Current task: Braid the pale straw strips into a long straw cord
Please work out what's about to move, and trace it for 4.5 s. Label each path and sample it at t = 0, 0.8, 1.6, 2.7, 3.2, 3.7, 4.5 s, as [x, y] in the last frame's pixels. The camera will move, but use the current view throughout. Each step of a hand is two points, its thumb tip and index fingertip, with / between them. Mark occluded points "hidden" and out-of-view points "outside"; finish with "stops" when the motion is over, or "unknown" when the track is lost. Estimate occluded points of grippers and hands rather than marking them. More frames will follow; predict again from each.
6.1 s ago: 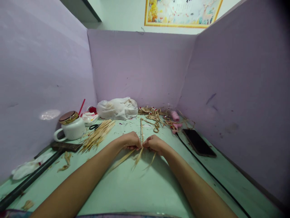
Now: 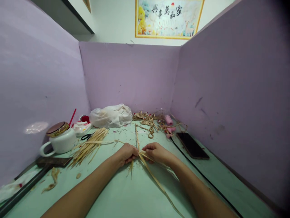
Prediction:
wide pale straw strip: [156, 162] [154, 165] [155, 169] [134, 181] [123, 181] [123, 186] [119, 184]

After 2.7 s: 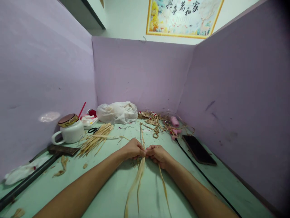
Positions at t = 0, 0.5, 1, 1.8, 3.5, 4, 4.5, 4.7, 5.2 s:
wide pale straw strip: [137, 177] [127, 176] [127, 180] [123, 178] [122, 180] [122, 179] [121, 177] [137, 188] [163, 184]
left hand: [144, 155]/[145, 156] [142, 154]/[144, 154] [143, 155]/[142, 157] [144, 154]/[147, 155] [145, 156]/[143, 157] [144, 156]/[143, 157] [143, 159]/[142, 161] [145, 164]/[146, 166] [146, 156]/[145, 158]
right hand: [145, 153]/[148, 152] [145, 152]/[148, 154] [146, 153]/[147, 153] [145, 153]/[146, 153] [144, 161]/[145, 165] [146, 155]/[147, 157] stops

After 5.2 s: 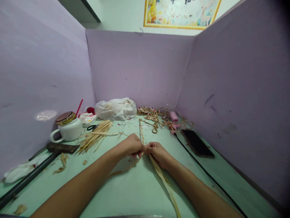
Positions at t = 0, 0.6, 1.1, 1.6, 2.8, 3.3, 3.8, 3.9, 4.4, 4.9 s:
wide pale straw strip: [162, 177] [163, 177] [163, 177] [158, 175] [156, 170] [163, 169] [167, 178] [169, 178] [169, 180] [139, 184]
left hand: [145, 151]/[143, 153] [142, 153]/[140, 153] [143, 152]/[141, 153] [144, 149]/[141, 151] [145, 156]/[142, 158] [140, 146]/[141, 147] [146, 153]/[141, 154] stops
right hand: [146, 152]/[145, 151] [146, 150]/[145, 151] [146, 153]/[146, 156] [149, 141]/[150, 146] [146, 152]/[147, 152] [145, 151]/[146, 152] [145, 154]/[145, 154] [148, 154]/[146, 155] [148, 160]/[147, 164] [144, 152]/[146, 154]

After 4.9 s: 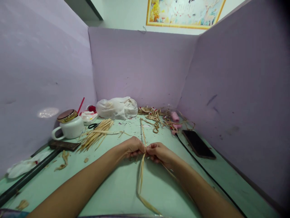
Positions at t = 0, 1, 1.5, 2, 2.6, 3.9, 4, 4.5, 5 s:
thin-tipped pale straw strip: [109, 134] [109, 134] [113, 133] [110, 143] [117, 157] [112, 178] [112, 178] [115, 180] [129, 179]

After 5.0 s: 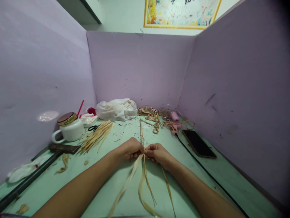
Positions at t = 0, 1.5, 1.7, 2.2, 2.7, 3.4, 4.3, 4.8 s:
thin-tipped pale straw strip: [128, 180] [118, 175] [117, 175] [121, 177] [121, 177] [122, 175] [108, 181] hidden
left hand: [142, 153]/[140, 153] [143, 156]/[141, 155] [143, 157]/[141, 156] [145, 155]/[143, 156] [145, 154]/[143, 154] [147, 157]/[145, 156] [142, 159]/[141, 160] [150, 170]/[150, 170]
right hand: [144, 152]/[145, 154] [147, 153]/[147, 155] [147, 155]/[149, 157] [146, 160]/[146, 163] [145, 151]/[147, 153] [146, 160]/[150, 160] [146, 155]/[146, 158] [146, 156]/[147, 155]

